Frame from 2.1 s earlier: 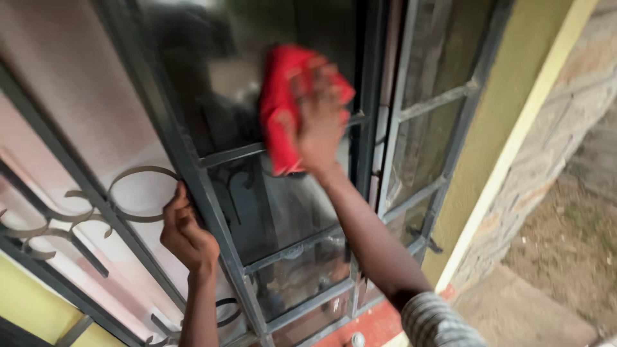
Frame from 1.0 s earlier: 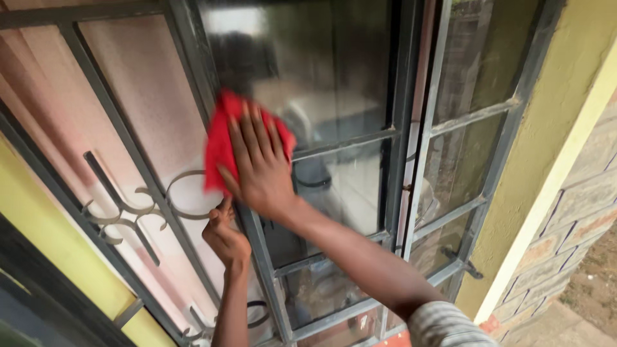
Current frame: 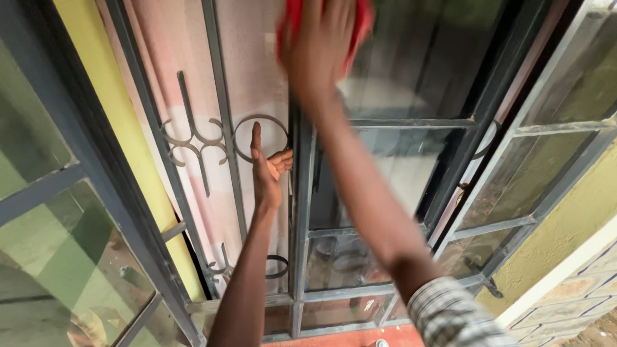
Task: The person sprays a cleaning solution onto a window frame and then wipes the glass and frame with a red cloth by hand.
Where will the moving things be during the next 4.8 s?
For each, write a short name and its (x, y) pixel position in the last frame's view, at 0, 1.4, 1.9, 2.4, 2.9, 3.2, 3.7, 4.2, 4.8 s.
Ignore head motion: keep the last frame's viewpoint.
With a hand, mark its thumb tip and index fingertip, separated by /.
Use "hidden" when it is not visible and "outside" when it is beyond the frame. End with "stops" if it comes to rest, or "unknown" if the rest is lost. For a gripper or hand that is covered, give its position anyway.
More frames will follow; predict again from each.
red cloth: hidden (383, 143) (359, 203) (338, 107) (425, 30) (359, 20) (442, 142) (444, 151) (377, 220)
left hand: (250, 155)/(258, 125) (293, 153)/(283, 132) (292, 149)/(292, 135) (283, 151)/(287, 137) (348, 154)/(323, 104) (421, 167)/(423, 103) (328, 174)/(316, 136) (324, 214)/(314, 184) (361, 230)/(354, 207)

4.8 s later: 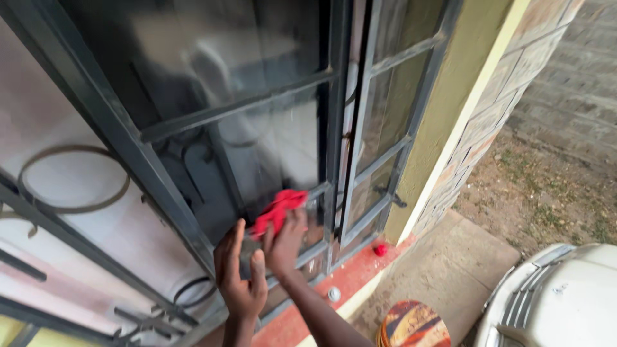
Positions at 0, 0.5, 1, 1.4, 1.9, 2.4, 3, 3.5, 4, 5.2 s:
red cloth: (280, 210) (263, 274) (292, 319) stops
silver spray can: (333, 295) (333, 295) (333, 295) (333, 295) (342, 279) (381, 248) (428, 165) (443, 89) outside (429, 124)
narrow grey-framed window sash: (393, 106) (393, 106) (393, 106) (393, 106) (393, 106) (393, 106) (393, 106) (400, 107) (412, 103) (405, 102)
left hand: (257, 249)/(241, 226) (274, 282)/(266, 269) (283, 318)/(283, 321) (285, 319)/(266, 318) (346, 278)/(332, 262) (379, 243)/(381, 233) (430, 147)/(422, 114) (412, 62)/(425, 35) (413, 55)/(415, 25) (407, 54)/(404, 24)
right hand: (270, 223)/(288, 208) (279, 288)/(274, 274) (314, 305)/(301, 306) (316, 314)/(328, 312) (333, 285)/(339, 277) (367, 261)/(395, 229) (415, 170)/(444, 131) (439, 69)/(473, 23) outside (427, 109)/(455, 79)

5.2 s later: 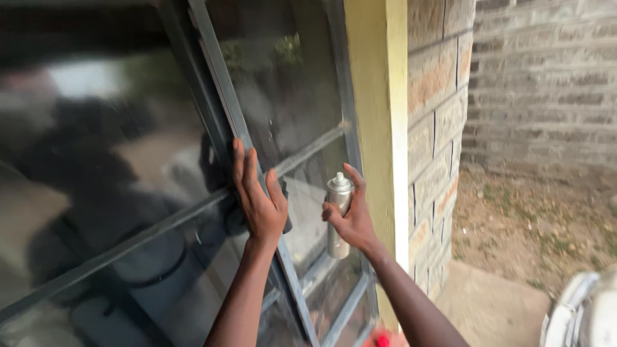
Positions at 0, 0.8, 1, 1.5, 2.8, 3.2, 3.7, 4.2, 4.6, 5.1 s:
red cloth: outside outside outside outside (366, 234) (344, 128) (344, 146) (296, 131) (297, 124) (280, 51)
silver spray can: (338, 216) outside outside outside hidden hidden hidden hidden hidden hidden
narrow grey-framed window sash: (313, 198) (330, 304) (330, 304) (330, 304) (319, 196) (316, 203) (319, 205) (315, 197) (318, 204) (320, 194)
left hand: (270, 170)/(249, 150) outside outside outside (302, 189)/(283, 145) (291, 159)/(256, 108) (259, 157)/(219, 111) (220, 143)/(211, 104) (231, 143)/(214, 102) (280, 154)/(230, 104)
right hand: (331, 203)/(347, 169) outside outside outside (380, 237)/(372, 217) (328, 124)/(339, 103) (337, 159)/(335, 142) (275, 153)/(264, 126) (274, 141)/(264, 110) (278, 65)/(284, 28)

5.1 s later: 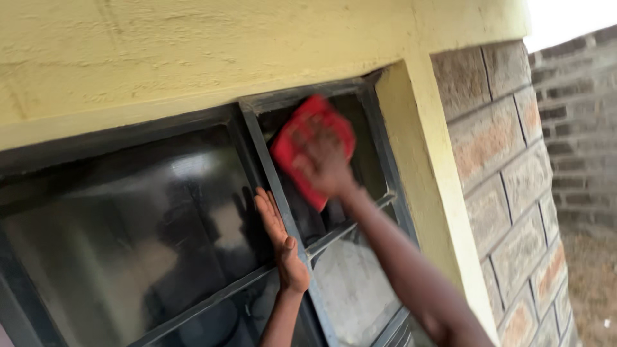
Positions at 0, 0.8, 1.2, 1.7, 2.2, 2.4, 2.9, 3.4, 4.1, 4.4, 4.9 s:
red cloth: (310, 145) (341, 118) (306, 139) (384, 215) (375, 170) (377, 217) (362, 224) (257, 160) (257, 150) (309, 292) (323, 314)
narrow grey-framed window sash: (357, 270) (351, 260) (354, 265) (362, 276) (359, 280) (359, 288) (356, 285) (364, 271) (366, 273) (367, 275) (368, 286)
left hand: (290, 239)/(258, 197) (289, 232)/(262, 196) (286, 237)/(262, 200) (282, 239)/(256, 203) (285, 239)/(258, 201) (284, 240)/(257, 202) (274, 242)/(251, 205) (223, 230)/(242, 195) (226, 223)/(248, 193) (236, 229)/(254, 199) (280, 255)/(269, 217)
right hand: (307, 156)/(310, 129) (329, 110)/(347, 91) (304, 137)/(309, 113) (386, 211)/(385, 191) (372, 177)/(371, 154) (374, 220)/(376, 213) (364, 216)/(366, 213) (253, 151)/(262, 140) (242, 145)/(256, 119) (304, 304)/(311, 282) (313, 321)/(325, 299)

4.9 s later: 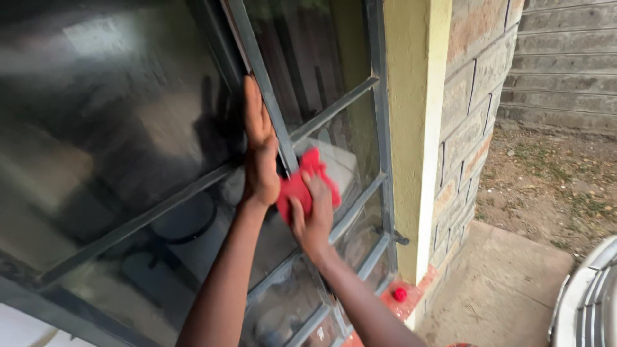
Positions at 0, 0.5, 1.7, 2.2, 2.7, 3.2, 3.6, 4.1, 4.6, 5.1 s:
red cloth: (307, 188) (322, 143) (318, 136) (316, 152) (326, 142) (375, 165) (368, 176) (373, 177) (337, 190) (338, 211)
narrow grey-framed window sash: (337, 162) (354, 140) (350, 128) (347, 133) (350, 132) (349, 133) (350, 135) (347, 139) (346, 132) (353, 133)
left hand: (269, 128)/(245, 81) (309, 168)/(272, 124) (313, 164)/(266, 131) (312, 163)/(266, 129) (314, 164)/(267, 134) (314, 162)/(271, 138) (313, 164)/(271, 137) (309, 167)/(266, 139) (304, 166)/(262, 136) (304, 165)/(264, 133)
right hand: (295, 195)/(308, 175) (321, 153)/(336, 134) (300, 147)/(318, 134) (306, 161)/(320, 144) (321, 162)/(320, 132) (361, 176)/(372, 158) (355, 179)/(371, 165) (363, 178)/(375, 166) (332, 197)/(341, 172) (332, 224)/(322, 205)

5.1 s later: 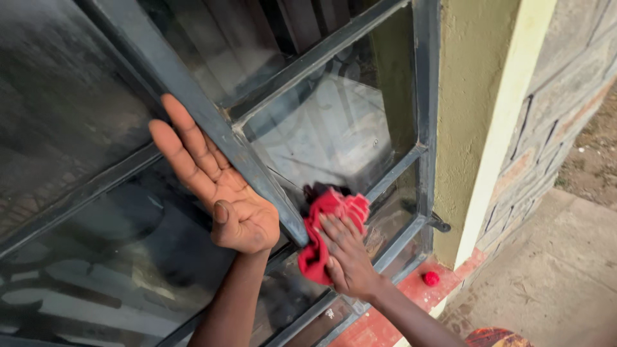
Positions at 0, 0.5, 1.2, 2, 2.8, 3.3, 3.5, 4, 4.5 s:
red cloth: (333, 229) (332, 228) (322, 226) (321, 244) outside outside (192, 72) outside outside
narrow grey-framed window sash: (337, 125) (346, 132) (356, 169) (351, 172) (356, 188) (344, 176) (338, 161) (322, 154) (315, 164)
left hand: (217, 203)/(160, 130) (227, 204)/(162, 132) (223, 213)/(160, 127) (95, 184)/(145, 108) (87, 199)/(143, 113) (118, 206)/(160, 121) (107, 193)/(145, 109) (192, 162)/(151, 112) (189, 156)/(143, 117)
right hand: (321, 250)/(311, 217) (316, 246)/(307, 214) (307, 244)/(297, 212) (291, 264)/(304, 227) outside outside (167, 103)/(113, 10) outside outside

